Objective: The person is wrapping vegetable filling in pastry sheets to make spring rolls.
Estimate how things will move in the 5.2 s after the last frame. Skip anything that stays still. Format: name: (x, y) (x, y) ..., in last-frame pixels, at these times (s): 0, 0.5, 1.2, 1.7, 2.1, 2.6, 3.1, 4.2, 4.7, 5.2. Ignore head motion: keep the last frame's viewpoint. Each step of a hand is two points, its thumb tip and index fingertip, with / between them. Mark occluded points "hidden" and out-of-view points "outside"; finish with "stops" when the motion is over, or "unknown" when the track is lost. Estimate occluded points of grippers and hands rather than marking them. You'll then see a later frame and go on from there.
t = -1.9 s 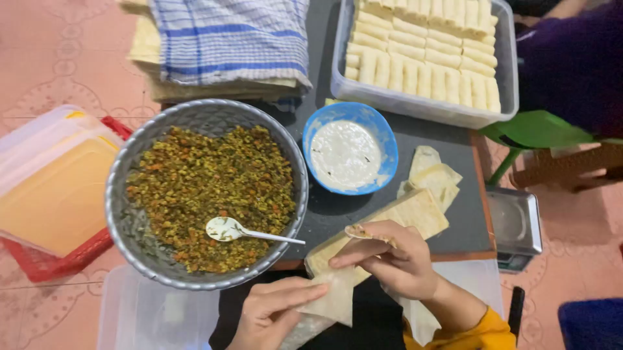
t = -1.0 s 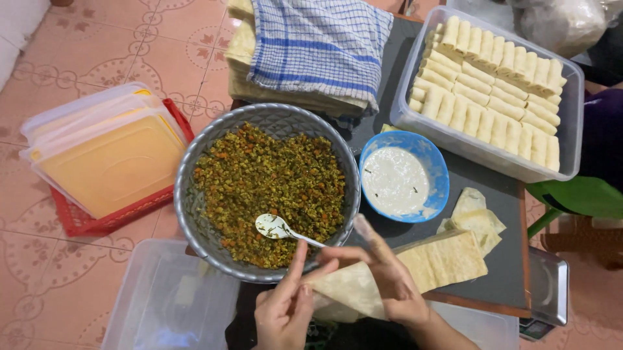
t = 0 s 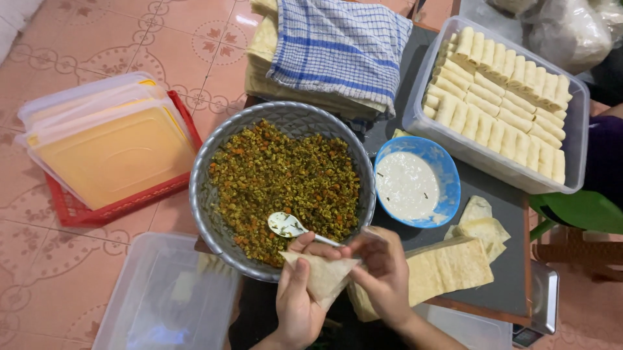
white plastic spoon: (300, 230) (296, 223) (300, 232) (342, 215) (344, 227) (317, 226) stops
thin pastry sheet: (324, 274) (292, 309) (211, 236) (267, 227) (294, 235) (302, 261) (337, 238) (325, 259) (332, 268) (339, 288)
left hand: (300, 260)/(315, 236) (270, 343)/(282, 297) (191, 264)/(187, 230) (259, 260)/(251, 226) (275, 260)/(270, 221) (289, 295)/(278, 256) (312, 261)/(309, 231) (321, 265)/(329, 250) (310, 283)/(325, 243) (318, 271)/(343, 263)
right hand: (351, 267)/(366, 231) (314, 235)/(312, 200) (302, 231)/(294, 218) (341, 215)/(344, 192) (360, 228)/(364, 230) (319, 302)/(297, 265) (351, 257)/(381, 201) (375, 277)/(371, 275) (348, 284)/(374, 237) (362, 274)/(386, 228)

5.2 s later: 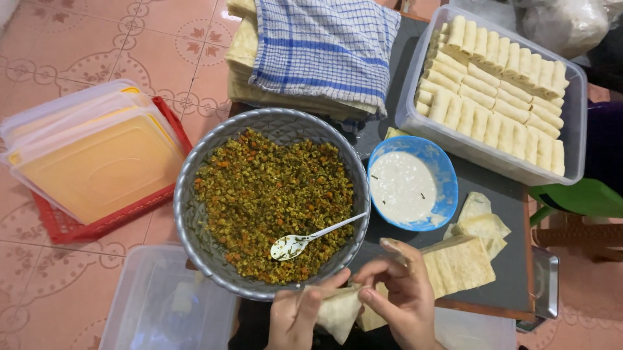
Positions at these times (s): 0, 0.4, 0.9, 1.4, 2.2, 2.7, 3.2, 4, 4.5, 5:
thin pastry sheet: (339, 309) (314, 280) (338, 312) (250, 286) (192, 269) hidden hidden hidden hidden hidden
thin pastry sheet: (450, 267) (450, 267) (450, 267) (450, 267) (450, 267) (450, 267) (428, 281) (614, 289) (368, 334) (350, 277)
left hand: (316, 293)/(342, 279) (321, 288)/(308, 250) (334, 314)/(320, 237) (302, 332)/(296, 296) (190, 277)/(185, 265) (318, 344)/(324, 326) (354, 325)/(365, 307) (378, 313)/(388, 293) (360, 337)/(365, 313) (321, 309)/(320, 284)
right hand: (362, 292)/(385, 242) (353, 293)/(367, 255) (358, 289)/(334, 255) (306, 333)/(310, 309) (418, 282)/(428, 263) (378, 331)/(383, 306) (386, 316)/(392, 299) outside (445, 315)/(448, 287) (340, 310)/(352, 231)

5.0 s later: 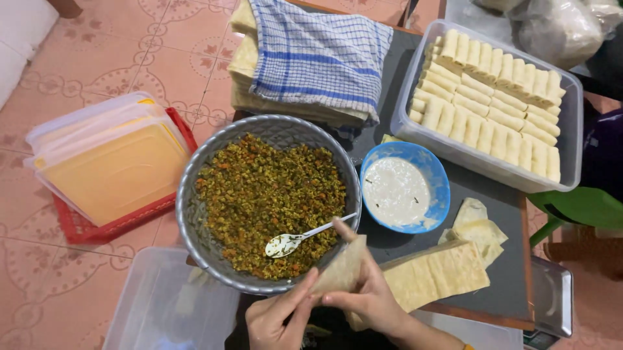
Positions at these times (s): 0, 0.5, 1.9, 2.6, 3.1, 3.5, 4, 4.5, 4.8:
white plastic spoon: (303, 236) (303, 236) (303, 236) (298, 233) (273, 233) (279, 244) (292, 233) (282, 225) (314, 220)
thin pastry sheet: (341, 272) (336, 301) (331, 322) (227, 259) (233, 260) (230, 263) (240, 262) (295, 234) (297, 229)
left hand: (308, 297)/(308, 273) (293, 291)/(291, 255) (290, 336)/(310, 298) (197, 291)/(180, 254) (195, 286)/(183, 254) (193, 287)/(180, 256) (204, 287)/(189, 255) (255, 256)/(251, 222) (256, 261)/(246, 226)
right hand: (325, 296)/(340, 224) (348, 302)/(328, 237) (326, 294)/(312, 239) (313, 235)/(293, 218) (291, 236)/(282, 231) (293, 245)/(287, 232) (314, 232)/(314, 214) (315, 263)/(306, 245) (329, 224)/(335, 196)

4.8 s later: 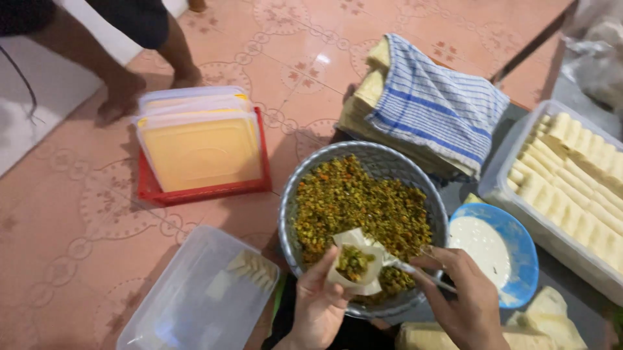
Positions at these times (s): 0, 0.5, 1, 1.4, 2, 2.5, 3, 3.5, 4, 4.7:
white plastic spoon: (404, 266) (363, 277) stops
thin pastry sheet: (355, 263) (387, 280) (403, 288) (375, 324) (381, 338) (372, 303) (407, 319) (417, 347) (400, 329) (397, 317)
left hand: (335, 287)/(329, 249) (375, 303)/(379, 269) (377, 307)/(381, 271) (371, 308)/(373, 263) (377, 310)/(391, 320) (364, 316)/(361, 300) (372, 321)/(393, 293) (388, 325)/(405, 321) (399, 343)/(378, 294) (398, 325)/(393, 283)
right hand: (416, 275)/(432, 250) (390, 316)/(395, 281) (412, 329)/(447, 264) outside/(417, 318) outside/(410, 338) (498, 298)/(508, 249) outside/(468, 308) (446, 345)/(495, 307) (428, 349)/(473, 311) (415, 330)/(424, 317)

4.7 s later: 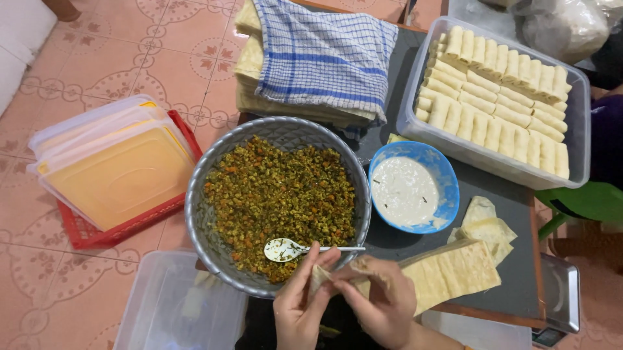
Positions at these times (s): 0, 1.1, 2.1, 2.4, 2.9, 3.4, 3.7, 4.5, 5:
thin pastry sheet: (324, 279) (186, 287) hidden hidden hidden hidden hidden hidden hidden
thin pastry sheet: (441, 276) (441, 276) (441, 276) (441, 276) (441, 276) (454, 274) (450, 275) (487, 343) (397, 321)
left hand: (327, 286)/(317, 247) (170, 288)/(165, 287) (171, 280)/(164, 278) outside/(350, 335) (390, 334)/(393, 310) (386, 309)/(382, 306) (379, 307)/(375, 307) outside/(460, 302) (355, 330)/(367, 296)
right hand: (342, 285)/(346, 271) (371, 298)/(363, 273) (372, 325)/(386, 294) (380, 320)/(382, 302) (408, 319)/(417, 289) (395, 314)/(407, 288) (391, 314)/(400, 294) outside (435, 283)/(441, 260)

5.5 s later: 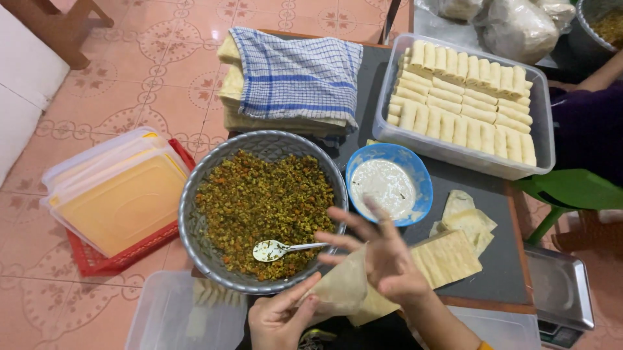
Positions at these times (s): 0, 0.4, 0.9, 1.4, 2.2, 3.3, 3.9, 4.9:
white plastic spoon: (289, 249) (289, 249) (289, 249) (289, 249) (281, 225) (255, 245) (275, 248) (266, 221)
thin pastry sheet: (343, 284) (341, 309) (319, 287) (314, 291) (212, 296) (286, 258) (216, 290) (295, 278)
left hand: (315, 302)/(318, 280) (301, 291)/(302, 254) (283, 280)/(305, 263) (271, 280)/(289, 259) (180, 327)/(165, 290) (246, 277)/(243, 246) (191, 313)/(168, 283) (273, 307)/(250, 280)
right hand: (359, 275)/(357, 182) (346, 306)/(350, 233) (336, 285)/(361, 243) (328, 275)/(337, 242) (304, 238)/(281, 213) (297, 259)/(287, 248) (296, 245)/(290, 227) (286, 317)/(276, 281)

